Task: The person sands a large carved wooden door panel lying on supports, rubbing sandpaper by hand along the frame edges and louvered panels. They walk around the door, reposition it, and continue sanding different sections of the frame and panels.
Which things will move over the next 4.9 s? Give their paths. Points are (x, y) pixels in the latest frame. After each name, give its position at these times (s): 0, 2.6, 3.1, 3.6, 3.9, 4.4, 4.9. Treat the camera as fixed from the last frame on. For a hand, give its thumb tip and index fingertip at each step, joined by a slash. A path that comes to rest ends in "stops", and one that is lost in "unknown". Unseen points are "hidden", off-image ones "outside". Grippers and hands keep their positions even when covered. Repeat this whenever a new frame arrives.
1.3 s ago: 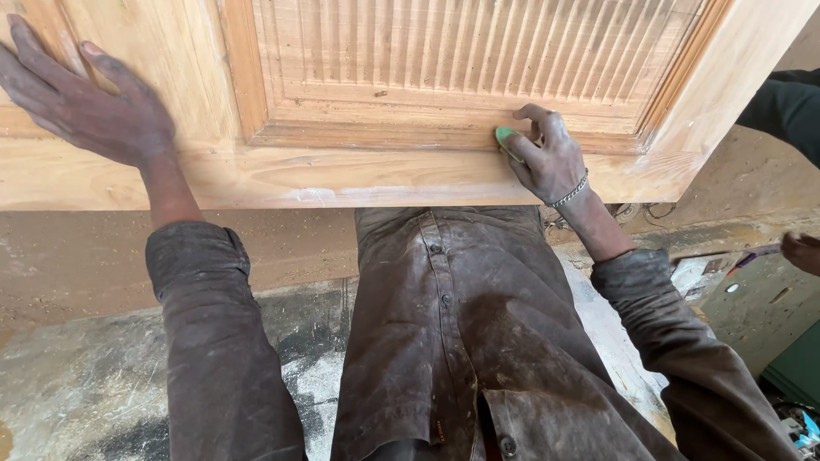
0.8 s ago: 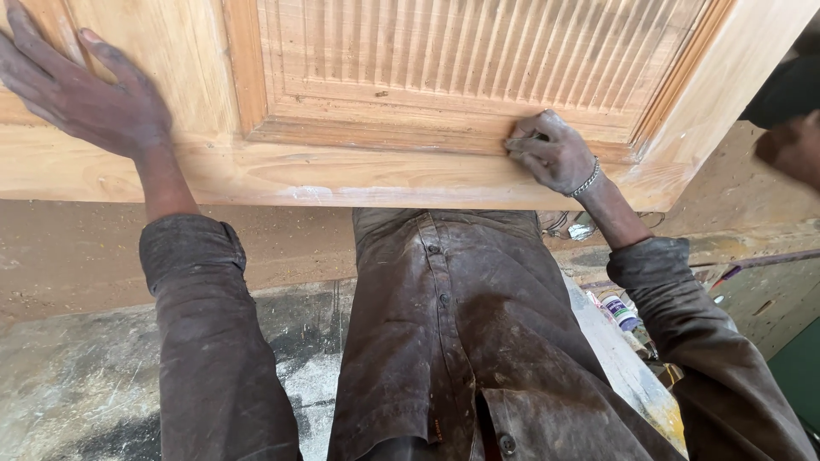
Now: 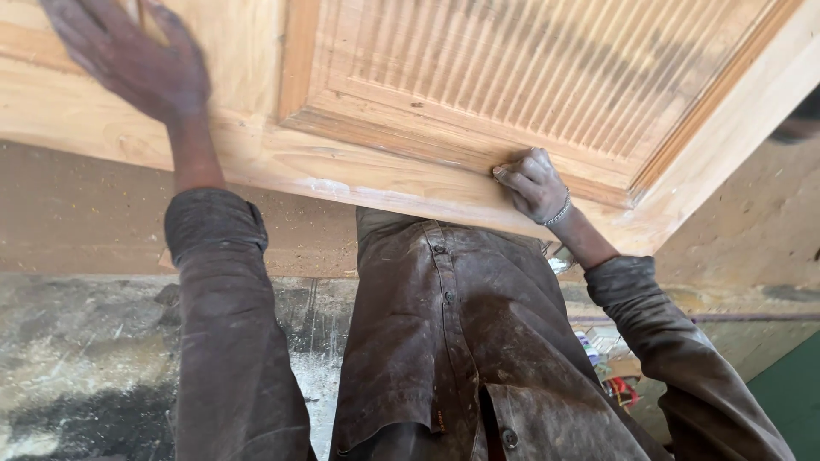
green-backed sandpaper piece: (502, 173) (356, 115) (531, 180) (315, 118) (533, 181) (333, 112) (519, 157)
right hand: (494, 178)/(494, 172) (366, 130)/(368, 129) (540, 178)/(531, 176) (321, 138)/(316, 128) (532, 169)/(533, 166) (336, 140)/(321, 119) (499, 169)/(523, 144)

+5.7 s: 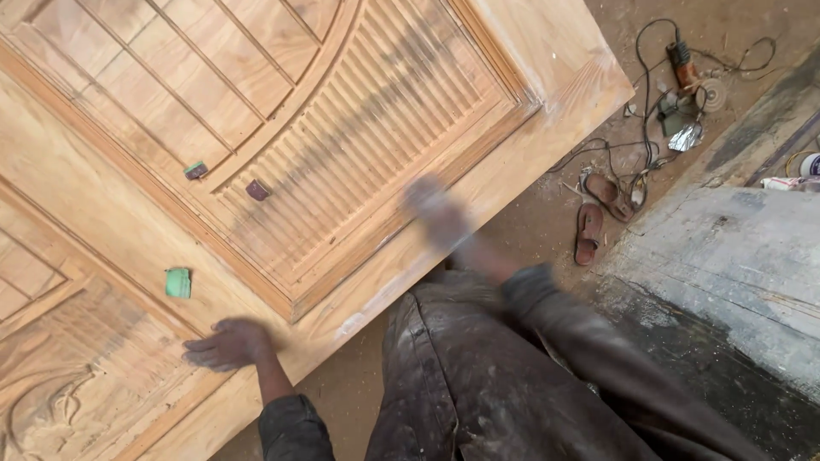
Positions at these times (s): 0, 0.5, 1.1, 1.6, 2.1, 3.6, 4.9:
green-backed sandpaper piece: (420, 195) (474, 149) (452, 166) (440, 200) (522, 87) (458, 174) (297, 296)
left hand: (210, 324)/(178, 346) (253, 321)/(196, 349) (318, 253)/(313, 235) (431, 216)/(415, 197) (360, 236)/(348, 228) (230, 380)/(208, 388) (134, 253)/(81, 273)
right hand: (418, 202)/(405, 190) (468, 157)/(456, 155) (467, 167)/(477, 164) (452, 198)/(434, 180) (524, 90)/(513, 74) (460, 179)/(449, 160) (313, 308)/(288, 289)

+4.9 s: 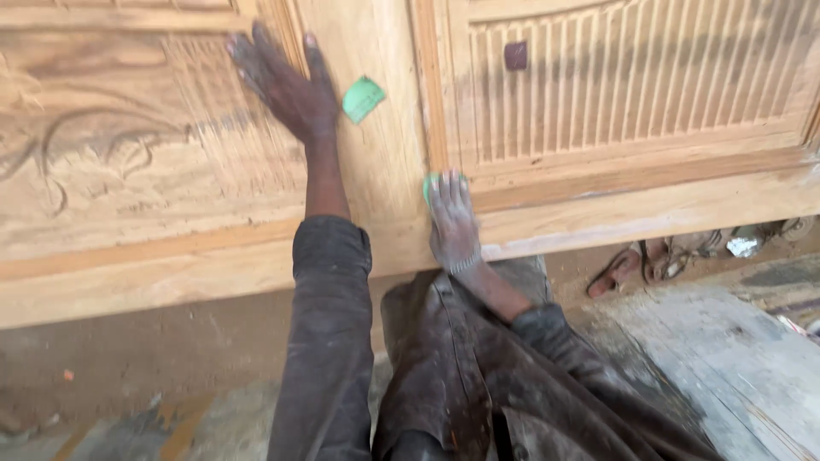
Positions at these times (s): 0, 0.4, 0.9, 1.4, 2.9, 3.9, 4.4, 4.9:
green-backed sandpaper piece: (437, 188) (439, 179) (444, 178) (447, 193) (448, 166) (440, 84) (434, 34) (439, 53)
left hand: (308, 26)/(239, 7) (308, 32)/(245, 15) (309, 41)/(253, 26) (309, 47)/(248, 32) (310, 53)/(251, 38) (311, 56)/(255, 39) (313, 66)/(261, 49) (314, 57)/(262, 40)
right hand: (442, 210)/(436, 177) (448, 200)/(435, 169) (451, 196)/(440, 181) (452, 213)/(438, 186) (420, 202)/(436, 154) (417, 60)/(426, 49) (412, 100)/(420, 47) (423, 94)/(422, 36)

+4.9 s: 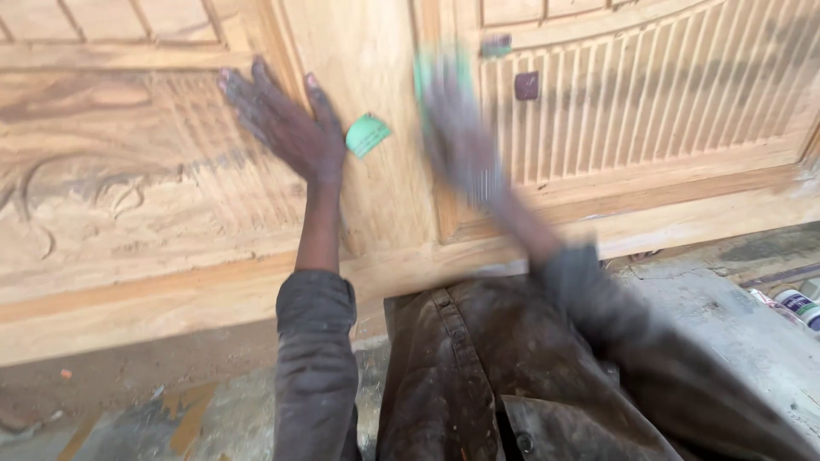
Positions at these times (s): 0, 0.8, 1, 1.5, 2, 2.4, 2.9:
green-backed sandpaper piece: (442, 77) outside (451, 11) outside (451, 39) outside outside
left hand: (305, 74)/(247, 57) (329, 89)/(277, 70) (326, 81)/(274, 62) (327, 85)/(272, 68) (327, 82)/(271, 62) (327, 83)/(276, 63) (326, 80)/(269, 64)
right hand: (425, 118)/(424, 61) outside (467, 66)/(445, 14) outside (421, 81)/(437, 17) outside (412, 36)/outside

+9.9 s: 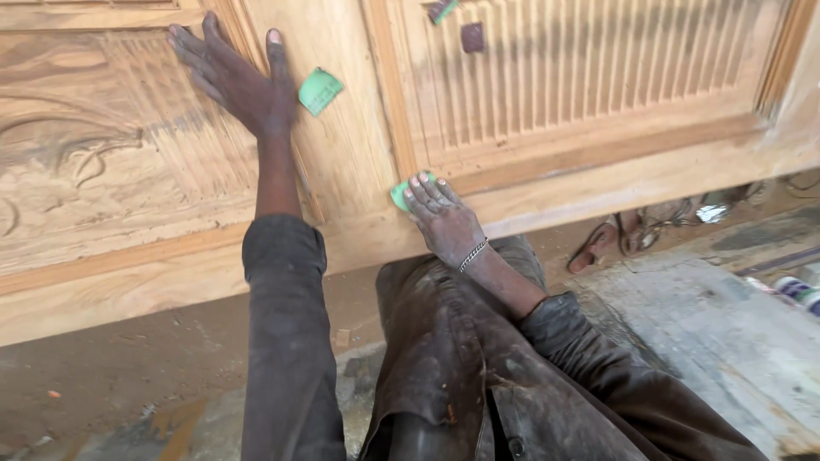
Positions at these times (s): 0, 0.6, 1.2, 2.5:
green-backed sandpaper piece: (410, 193) (600, 187) (631, 221) (443, 161)
left hand: (274, 22)/(192, 2) (411, 199)/(394, 172) (418, 190)/(396, 169) (356, 174)/(257, 193)
right hand: (416, 216)/(408, 188) (602, 204)/(595, 191) (650, 211)/(636, 205) (468, 184)/(435, 177)

